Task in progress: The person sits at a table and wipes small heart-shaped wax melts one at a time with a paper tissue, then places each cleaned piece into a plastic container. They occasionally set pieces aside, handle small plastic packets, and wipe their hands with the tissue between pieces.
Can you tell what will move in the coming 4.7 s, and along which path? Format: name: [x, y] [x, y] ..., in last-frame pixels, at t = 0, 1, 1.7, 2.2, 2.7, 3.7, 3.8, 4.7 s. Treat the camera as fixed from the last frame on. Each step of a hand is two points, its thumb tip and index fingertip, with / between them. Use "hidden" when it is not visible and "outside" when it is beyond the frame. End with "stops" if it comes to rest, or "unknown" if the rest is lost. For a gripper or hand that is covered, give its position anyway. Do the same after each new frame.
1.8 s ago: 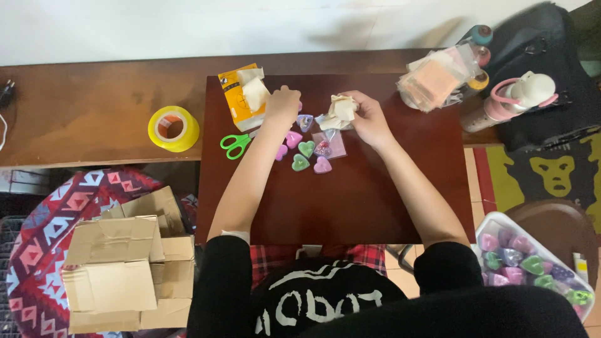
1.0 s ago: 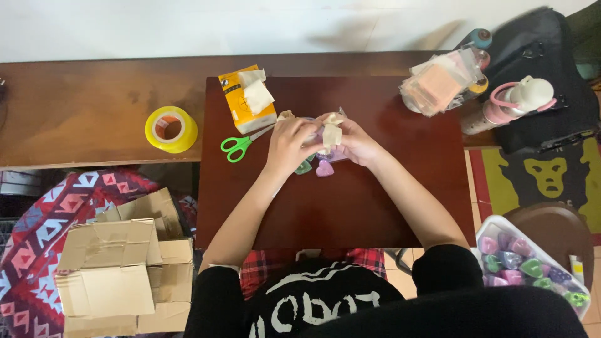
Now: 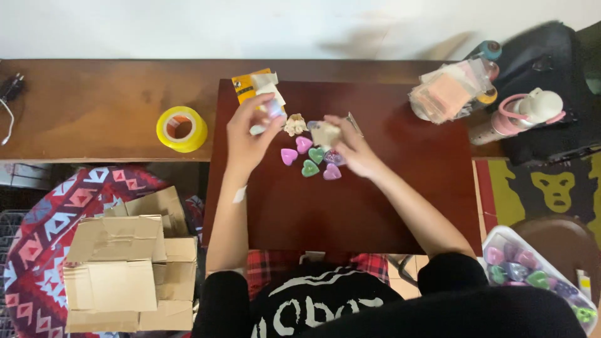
cream paper tissue: [325, 134] [272, 190] stops
pink and blue heart wax melt: [272, 110] [292, 126] [297, 129] [297, 132] [297, 137] [313, 120] [311, 122] [310, 131]
small pink plastic packet: [343, 151] [343, 151] [343, 151] [341, 132] [289, 141] [284, 136] [286, 132] [291, 139]
small grey-blue filled plastic packet: [353, 124] [340, 129] [358, 116] [367, 114] stops
left hand: [282, 119]/[273, 96] [297, 136]/[286, 118] [304, 140]/[294, 116] [304, 141]/[299, 119] [303, 146]/[295, 127] [288, 132]/[279, 111] [290, 134]/[274, 108] [304, 141]/[293, 125]
right hand: [334, 144]/[323, 123] [346, 139]/[340, 120] [363, 122]/[356, 107] [353, 121]/[355, 120] [307, 130]/[314, 102] [323, 119]/[308, 119] [322, 120]/[307, 119] [319, 121]/[320, 116]

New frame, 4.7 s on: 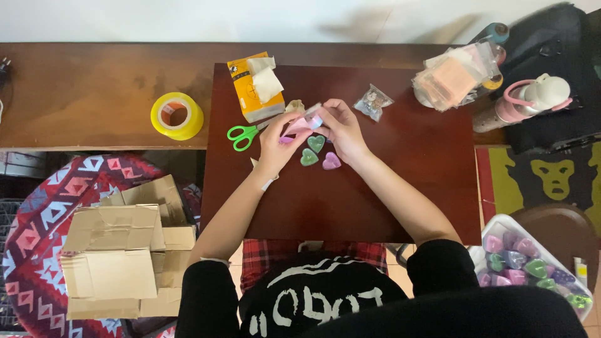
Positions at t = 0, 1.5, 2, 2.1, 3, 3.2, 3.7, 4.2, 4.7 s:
small pink plastic packet: [300, 123] [305, 129] [307, 124] [307, 124] [308, 127] [308, 128] [309, 125] [319, 115] [382, 131]
left hand: [309, 131]/[297, 113] [297, 122]/[293, 119] [293, 120]/[292, 117] [292, 119]/[290, 116] [293, 119]/[297, 114] [291, 120]/[296, 119] [298, 126]/[296, 121] [297, 123]/[292, 101] [294, 122]/[295, 114]
right hand: [323, 110]/[324, 105] [318, 120]/[317, 98] [319, 114]/[317, 114] [321, 112]/[320, 111] [325, 111]/[323, 108] [325, 112]/[324, 116] [322, 116]/[322, 115] [335, 110]/[333, 103] [387, 135]/[386, 133]

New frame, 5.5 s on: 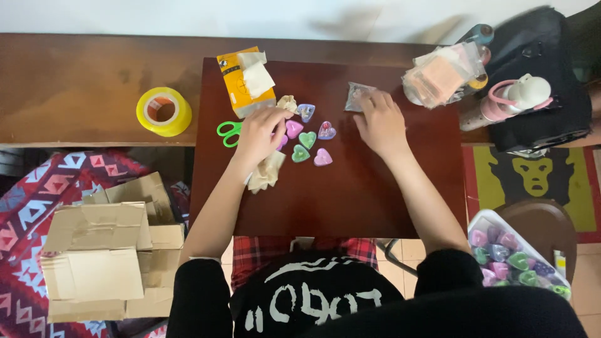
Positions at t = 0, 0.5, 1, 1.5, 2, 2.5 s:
cream paper tissue: [266, 172] [309, 210] [317, 146] [264, 121] [263, 120] [268, 129]
orange tissue pack: [246, 82] [246, 82] [246, 82] [246, 82] [241, 74] [243, 65]
crumpled beige tissue ball: [287, 104] [287, 104] [287, 104] [287, 104] [277, 111] [270, 120]
left hand: [284, 120]/[288, 115] [303, 133]/[303, 130] [311, 151]/[317, 133] [255, 112]/[256, 105] [266, 126]/[268, 106] [272, 131]/[269, 111]
right hand: [357, 117]/[357, 106] [304, 220]/[307, 204] [314, 148]/[319, 140] [281, 100]/[280, 71] [260, 100]/[258, 84] [238, 88]/[248, 51]

